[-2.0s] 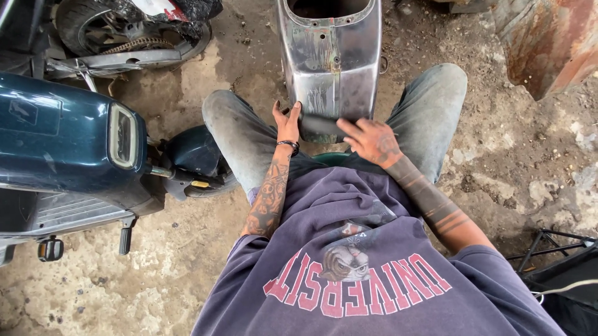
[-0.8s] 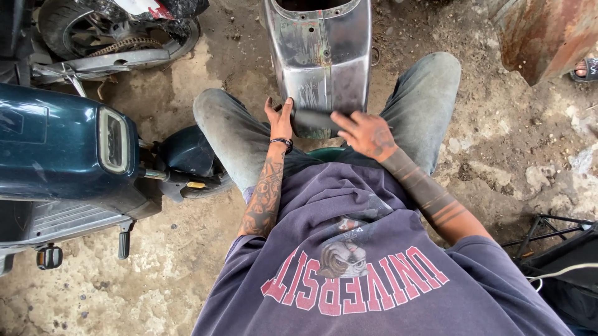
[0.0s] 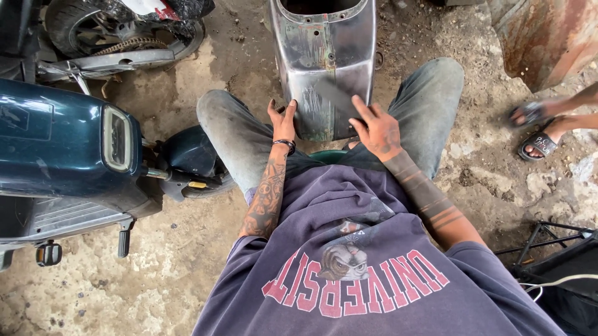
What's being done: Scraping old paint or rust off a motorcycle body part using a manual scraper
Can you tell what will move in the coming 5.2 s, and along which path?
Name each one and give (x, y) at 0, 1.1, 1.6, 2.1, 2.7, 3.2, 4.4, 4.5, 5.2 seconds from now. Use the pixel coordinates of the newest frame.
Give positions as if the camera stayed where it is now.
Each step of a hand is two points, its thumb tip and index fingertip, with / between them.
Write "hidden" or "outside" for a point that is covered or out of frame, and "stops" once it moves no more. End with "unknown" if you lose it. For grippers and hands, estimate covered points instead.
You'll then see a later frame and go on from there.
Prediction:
flat dark metal scraper blade: (342, 100) (326, 120) (328, 120) (326, 123) (325, 122) (327, 116) (330, 111) (324, 129) (326, 121)
right hand: (347, 125)/(346, 102) (344, 131)/(338, 113) (345, 131)/(341, 112) (344, 131)/(339, 111) (343, 132)/(337, 113) (345, 129)/(341, 106) (346, 128)/(343, 107) (341, 135)/(334, 116) (342, 132)/(338, 111)

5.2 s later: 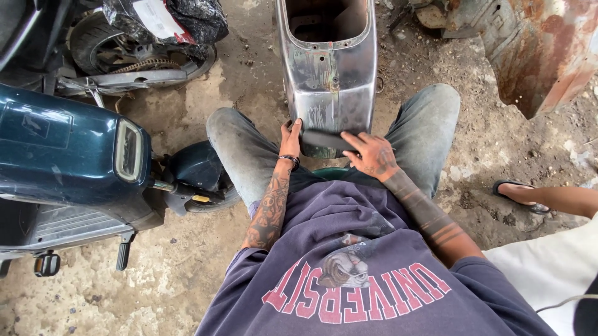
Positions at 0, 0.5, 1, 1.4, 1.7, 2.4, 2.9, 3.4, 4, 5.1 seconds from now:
flat dark metal scraper blade: (331, 141) (330, 142) (341, 128) (332, 138) (329, 142) (327, 144) (339, 130) (337, 129) (340, 126) (327, 147)

